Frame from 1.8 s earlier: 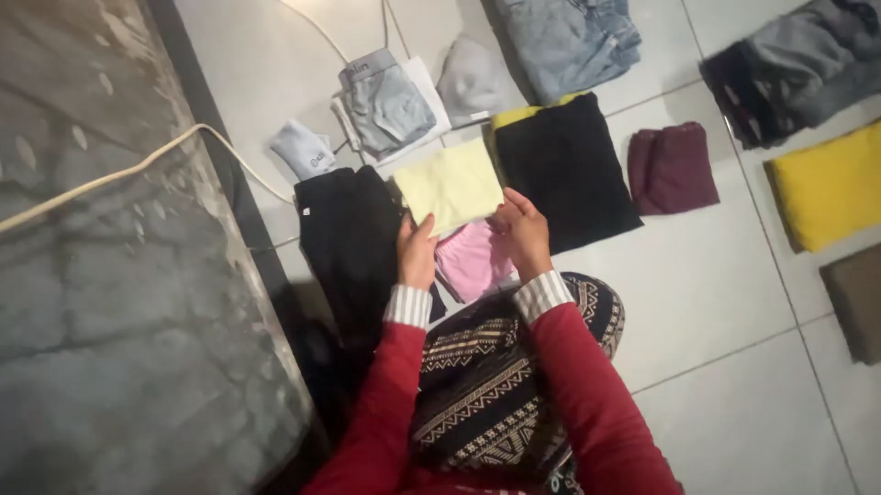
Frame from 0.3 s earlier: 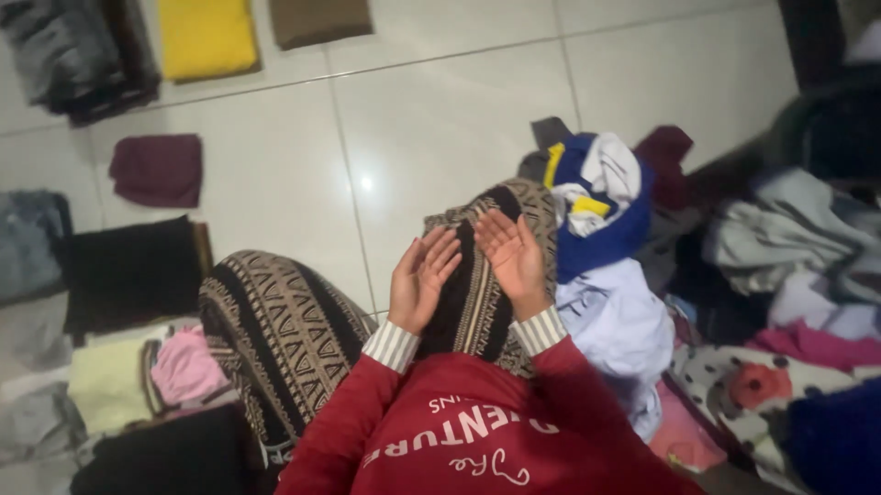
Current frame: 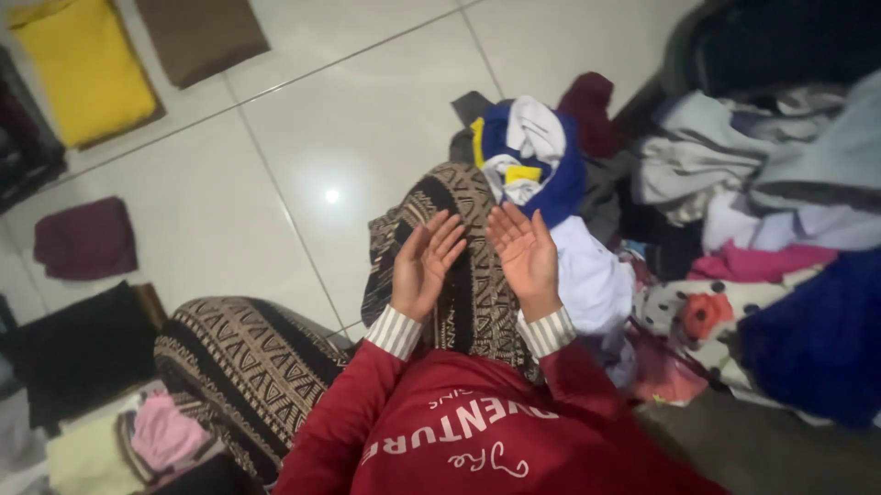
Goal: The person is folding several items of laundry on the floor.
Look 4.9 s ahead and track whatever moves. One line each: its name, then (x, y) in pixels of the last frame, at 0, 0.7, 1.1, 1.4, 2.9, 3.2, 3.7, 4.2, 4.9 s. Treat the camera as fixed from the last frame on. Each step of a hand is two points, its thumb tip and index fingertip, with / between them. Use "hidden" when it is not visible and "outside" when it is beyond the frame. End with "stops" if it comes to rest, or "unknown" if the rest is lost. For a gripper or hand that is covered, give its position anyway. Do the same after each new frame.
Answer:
navy sports jersey with pale lining: (778, 154) (778, 154) (778, 154) (778, 154) (733, 213) (476, 201) (314, 245) (327, 262) (355, 261)
left hand: (417, 226)/(445, 213) (542, 218)/(567, 215) (598, 220)/(628, 224) (603, 228)/(633, 233) (477, 291)/(484, 281) (397, 304)/(404, 291) (344, 285)/(336, 261) (420, 340)/(423, 324) (352, 274)/(351, 264)
right hand: (539, 213)/(506, 206) (643, 251)/(613, 232) (703, 265)/(735, 249) (700, 237)/(753, 202) (583, 237)/(668, 220) (447, 222)/(472, 162) (390, 247)/(387, 209) (388, 236)/(375, 237) (426, 234)/(416, 214)

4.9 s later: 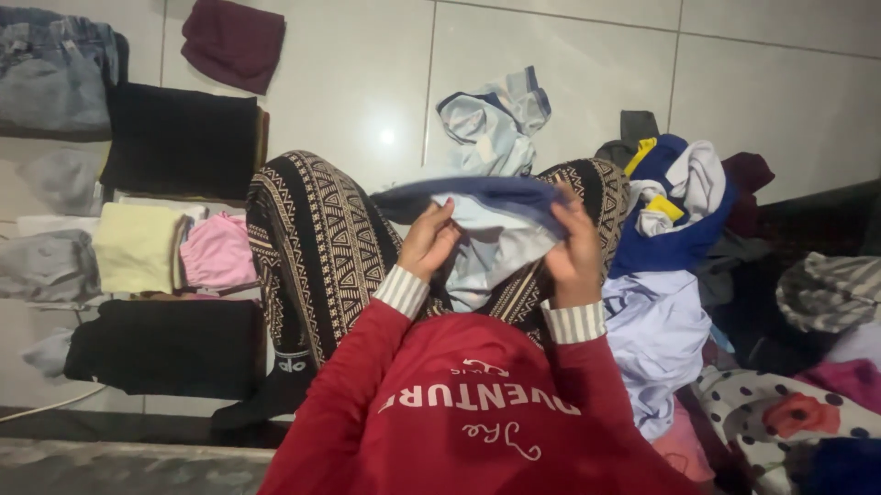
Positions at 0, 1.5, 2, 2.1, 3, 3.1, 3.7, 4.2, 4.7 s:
navy sports jersey with pale lining: (482, 199) (456, 187) (503, 182) (508, 189) (497, 185) (492, 185) (460, 188) (497, 178) (490, 174)
left hand: (448, 204)/(451, 194) (388, 198)/(395, 163) (484, 210)/(478, 181) (486, 205)/(480, 183) (402, 148)/(418, 134) (411, 146)/(430, 134) (406, 152)/(394, 123) (455, 185)/(460, 171) (381, 140)/(391, 127)
right hand: (554, 209)/(555, 185) (529, 168)/(525, 163) (559, 199)/(557, 193) (572, 205)/(569, 195) (601, 157)/(610, 155) (530, 186)/(535, 180) (504, 192)/(499, 184) (579, 164)/(577, 153) (629, 143)/(627, 132)

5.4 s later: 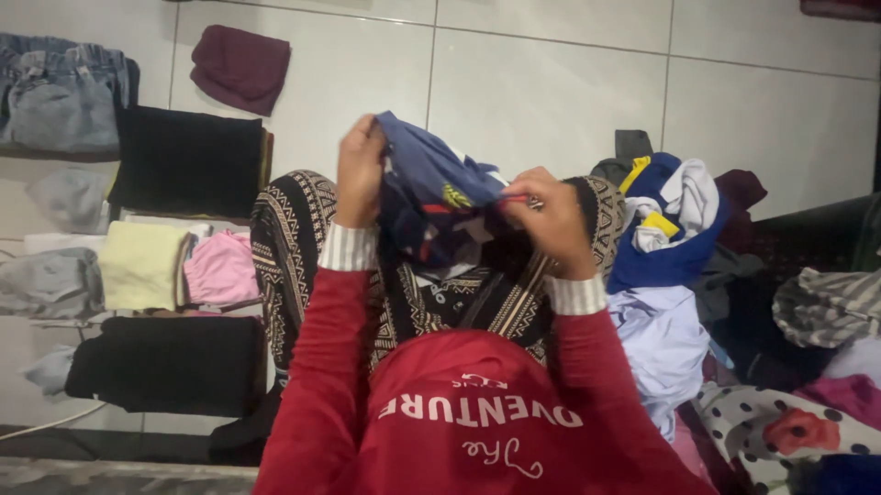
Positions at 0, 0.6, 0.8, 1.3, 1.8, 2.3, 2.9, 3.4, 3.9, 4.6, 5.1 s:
navy sports jersey with pale lining: (438, 195) (463, 188) (491, 189) (494, 185) (491, 192) (461, 199) (473, 199) (469, 197) (478, 192) (469, 197) (484, 196)
left hand: (385, 127)/(405, 128) (493, 202)/(476, 176) (444, 172)/(458, 174) (443, 171)/(451, 164) (432, 163)/(449, 152) (428, 163)/(449, 158) (418, 176)/(414, 184) (475, 192)/(471, 190) (456, 189)/(452, 188) (462, 196)/(467, 193) (520, 238)/(495, 191)
right hand: (504, 204)/(502, 197) (542, 175)/(532, 180) (577, 166)/(567, 174) (585, 171)/(583, 179) (587, 172)/(588, 158) (488, 207)/(484, 182) (544, 202)/(557, 181) (524, 207)/(530, 195) (553, 193)/(550, 180) (513, 201)/(519, 197) (578, 158)/(585, 170)

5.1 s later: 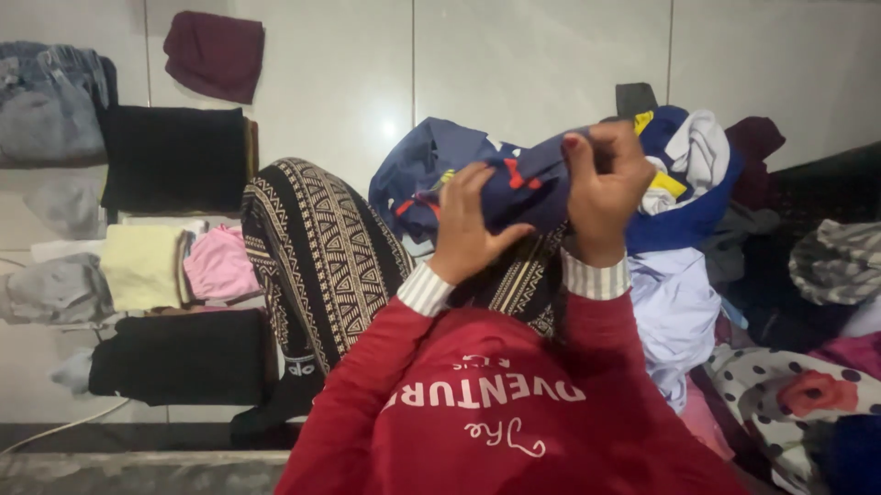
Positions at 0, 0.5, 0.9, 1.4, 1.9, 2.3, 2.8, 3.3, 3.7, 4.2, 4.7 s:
navy sports jersey with pale lining: (475, 179) (507, 147) (456, 168) (476, 180) (505, 170) (460, 178) (469, 173) (480, 179) (492, 169) (458, 175) (463, 175)
left hand: (517, 220)/(487, 172) (434, 155)/(440, 168) (439, 115)/(458, 112) (478, 193)/(465, 156) (411, 150)/(441, 155) (406, 137)/(434, 139) (403, 115)/(392, 99) (463, 174)/(439, 141) (455, 169)/(456, 160) (519, 218)/(520, 205) (485, 191)/(489, 181)
right hand: (572, 131)/(580, 144) (618, 102)/(645, 71) (478, 196)/(496, 154) (534, 178)/(520, 162) (615, 127)/(615, 115) (471, 213)/(464, 173) (537, 173)/(534, 173) (576, 163)/(560, 171) (592, 142)/(589, 130) (530, 171)/(525, 162) (545, 182)/(537, 167)

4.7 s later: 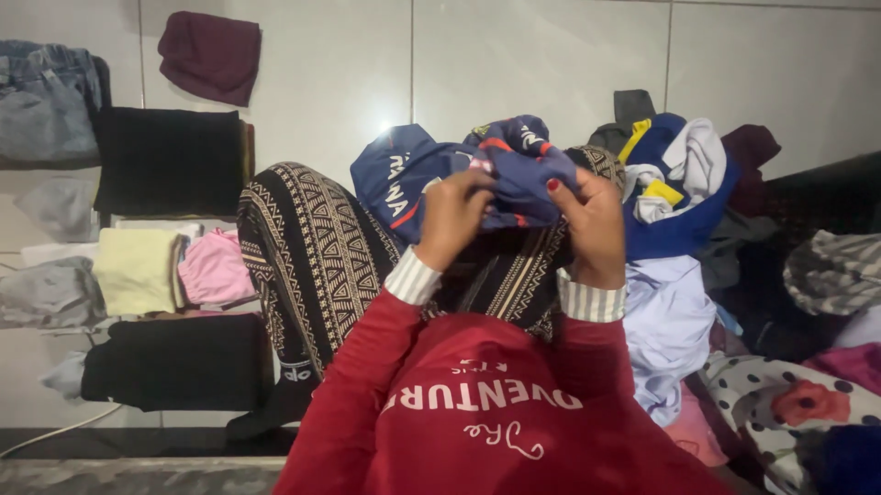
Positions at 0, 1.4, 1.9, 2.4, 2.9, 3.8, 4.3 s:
navy sports jersey with pale lining: (465, 176) (467, 194) (466, 187) (459, 188) (466, 183) (440, 199) (447, 182)
left hand: (487, 193)/(490, 183) (466, 177)/(457, 180) (492, 206)/(490, 192) (452, 173)/(461, 163) (474, 194)/(479, 171) (398, 190)/(410, 186) (374, 211)/(383, 179)
right hand: (548, 184)/(539, 170) (532, 177)/(519, 173) (553, 161)/(526, 170) (503, 194)/(525, 154) (553, 169)/(546, 159) (493, 192)/(490, 188) (519, 180)/(512, 178)

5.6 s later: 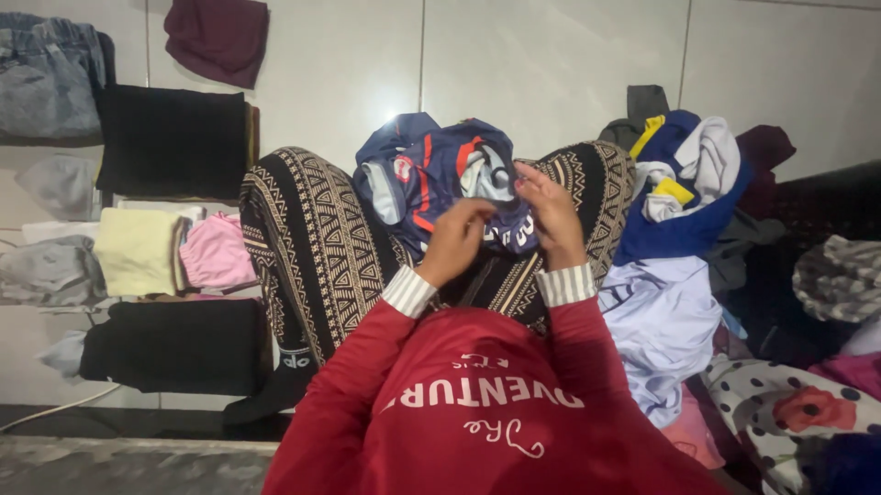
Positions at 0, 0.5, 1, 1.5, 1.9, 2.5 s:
navy sports jersey with pale lining: (440, 182) (460, 180) (459, 180) (456, 185) (433, 180) (483, 161)
left hand: (479, 220)/(489, 207) (469, 220)/(440, 180) (438, 197)/(442, 181) (381, 156)/(390, 153) (377, 163)/(377, 157) (359, 104)/(361, 103)
right hand: (517, 185)/(511, 167) (561, 170)/(549, 159) (545, 175)/(534, 155) (544, 166)/(540, 156) (484, 183)/(473, 152) (604, 133)/(616, 119)

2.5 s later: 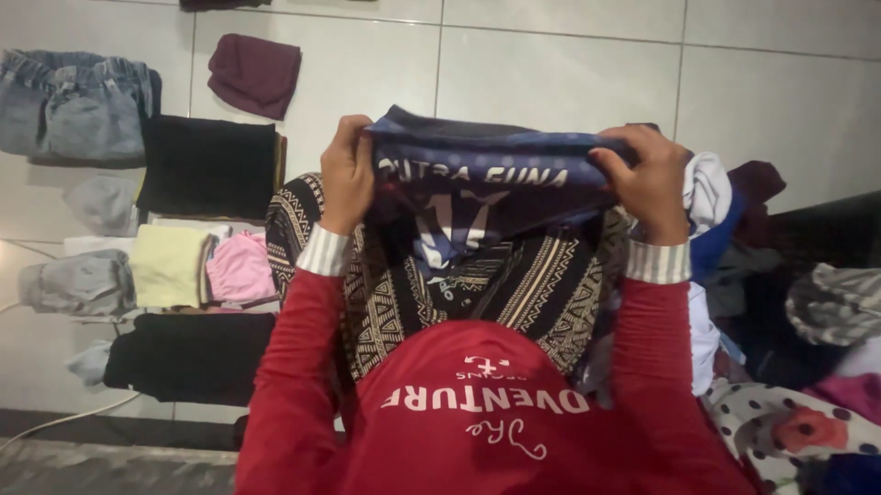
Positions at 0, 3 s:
navy sports jersey with pale lining: (482, 179) (615, 67)
left hand: (369, 128)/(371, 128) outside
right hand: (593, 152)/(603, 138) (678, 277)/(647, 232)

